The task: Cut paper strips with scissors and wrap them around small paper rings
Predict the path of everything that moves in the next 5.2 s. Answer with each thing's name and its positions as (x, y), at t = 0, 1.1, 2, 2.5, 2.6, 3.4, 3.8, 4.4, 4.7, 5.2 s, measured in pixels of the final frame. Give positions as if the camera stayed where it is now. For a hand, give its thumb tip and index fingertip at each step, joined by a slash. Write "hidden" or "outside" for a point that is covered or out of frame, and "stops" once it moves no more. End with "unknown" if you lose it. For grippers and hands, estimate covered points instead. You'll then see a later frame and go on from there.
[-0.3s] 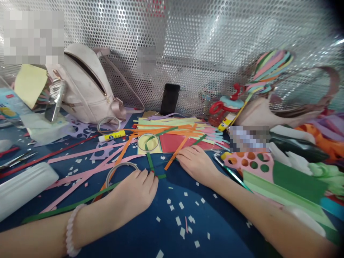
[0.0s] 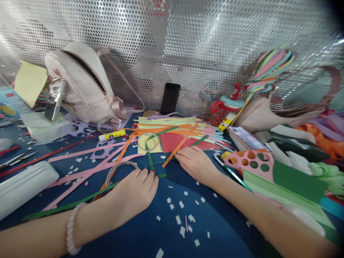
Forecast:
long dark green paper strip: (94, 195) (94, 195) (94, 195) (94, 195) (94, 195) (122, 185) (135, 181) (148, 177) (148, 157) (143, 182)
straight dark green paper strip: (187, 150) (187, 149) (191, 155) (186, 158) stops
right hand: (180, 159)/(176, 157) (179, 158)/(175, 157) (178, 159)/(177, 160) (180, 159)/(176, 157) (180, 159)/(176, 157) (179, 160)/(175, 159) (181, 158)/(174, 155) (187, 152)/(181, 149) (176, 166)/(170, 150) (170, 186)/(160, 173)

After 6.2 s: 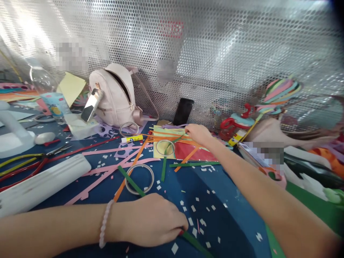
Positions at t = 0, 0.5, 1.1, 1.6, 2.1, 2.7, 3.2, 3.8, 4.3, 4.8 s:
long dark green paper strip: (161, 211) (165, 214) (171, 215) (191, 223) (187, 223) (211, 219) (220, 214) (231, 206) stops
bent dark green paper strip: (169, 145) (196, 126) (217, 165) stops
thin white tape roll: (140, 179) (140, 179) (140, 179) (140, 179) (140, 179) (140, 179) (142, 181) (181, 194) (181, 195) (182, 197)
left hand: (180, 233)/(181, 235) (181, 233)/(194, 232) (184, 225)/(200, 222) (185, 218)/(196, 215) (179, 200)/(188, 195) (186, 232)/(198, 238) (150, 195)/(143, 194) (193, 210)/(193, 214) (192, 215)/(191, 216) (195, 221)/(192, 222)
right hand: (190, 132)/(187, 134) (229, 110)/(224, 108) (217, 178)/(210, 175) (214, 226)/(208, 224) (247, 211)/(241, 216) (234, 192)/(230, 190) (210, 217)/(213, 223) (209, 215)/(196, 187) (212, 216)/(202, 208) (207, 215)/(209, 216)

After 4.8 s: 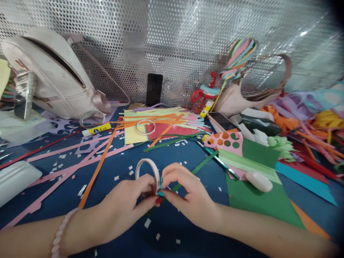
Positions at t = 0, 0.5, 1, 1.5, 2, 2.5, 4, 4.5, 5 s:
long dark green paper strip: (193, 172) (193, 172) (193, 172) (193, 172) (193, 172) (193, 172) (193, 172) (184, 179) (187, 176)
thin white tape roll: (148, 176) (147, 176) (143, 174) (147, 174) (149, 177) (152, 178) (136, 162) stops
left hand: (156, 196)/(154, 197) (153, 194)/(150, 200) (149, 190)/(151, 192) (149, 191)/(151, 196) (150, 191)/(150, 207) (153, 195)/(152, 214) (142, 185)/(147, 188) (134, 215)/(143, 223) (130, 222)/(146, 221)
right hand: (164, 188)/(163, 190) (166, 185)/(164, 192) (164, 185)/(158, 189) (164, 185)/(160, 191) (163, 186)/(162, 194) (163, 187)/(162, 194) (159, 195)/(155, 188) (161, 205)/(154, 206) (162, 197)/(160, 197)

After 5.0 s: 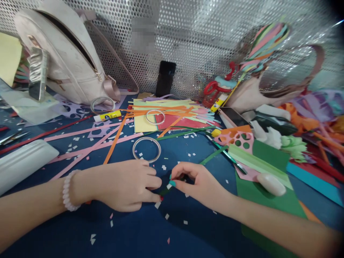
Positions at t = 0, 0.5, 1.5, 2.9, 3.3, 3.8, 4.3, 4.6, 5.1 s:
long dark green paper strip: (200, 165) (196, 168) (205, 162) (189, 170) (186, 166) (185, 163) (193, 158) (188, 160) (189, 160)
left hand: (145, 201)/(160, 202) (159, 187)/(159, 190) (160, 179)/(178, 175) (150, 170)/(149, 177) (147, 183)/(142, 187) (154, 193)/(146, 194) (158, 182)/(156, 195) (157, 186)/(163, 195) (156, 185)/(164, 194)
right hand: (176, 182)/(174, 181) (170, 184)/(167, 184) (178, 172)/(179, 170) (166, 189)/(159, 195) (164, 183)/(160, 188) (162, 176)/(163, 180) (169, 168)/(171, 172) (166, 172)/(170, 177) (168, 173)/(168, 175)

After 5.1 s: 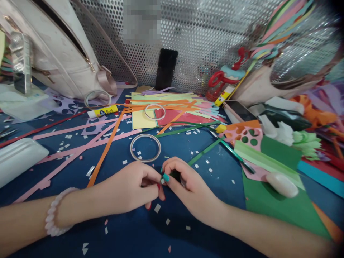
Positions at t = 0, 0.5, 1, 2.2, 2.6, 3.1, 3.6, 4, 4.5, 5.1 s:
long dark green paper strip: (192, 162) (195, 161) (198, 165) (205, 162) (205, 162) (205, 162) (205, 162) (191, 172) (174, 160) (138, 194)
thin white tape roll: (145, 148) (145, 148) (146, 148) (151, 166) (153, 166) (158, 163) (147, 148) stops
left hand: (155, 190)/(164, 200) (156, 189)/(156, 206) (143, 162)/(141, 161) (165, 180)/(156, 186) (165, 178)/(159, 185) (163, 172)/(158, 182) (153, 159)/(154, 158) (152, 159)/(157, 157) (157, 163)/(163, 162) (167, 166)/(166, 187)
right hand: (168, 175)/(168, 178) (169, 177)/(169, 175) (173, 182)/(162, 186) (173, 171)/(173, 177) (168, 169)/(173, 173) (176, 164)/(176, 168) (223, 134)/(210, 120) (228, 138)/(211, 130) (212, 148)/(195, 138) (188, 166)/(177, 143)

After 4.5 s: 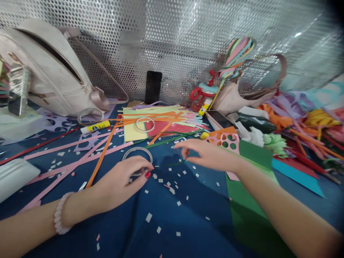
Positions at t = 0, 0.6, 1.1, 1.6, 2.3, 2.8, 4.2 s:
long dark green paper strip: (159, 168) (126, 199) (124, 211) (118, 217) (112, 222) (124, 217) (125, 223)
left hand: (145, 172)/(151, 171) (152, 173)/(152, 193) (153, 192)/(157, 198) (150, 191)/(159, 196) (154, 195)/(155, 198) (156, 185)/(158, 190) (151, 197)/(155, 202)
right hand: (193, 154)/(178, 147) (170, 171)/(160, 152) (162, 182)/(154, 165) (162, 178)/(165, 177) (157, 188)/(160, 188) (157, 180)/(160, 179) (159, 170)/(160, 173)

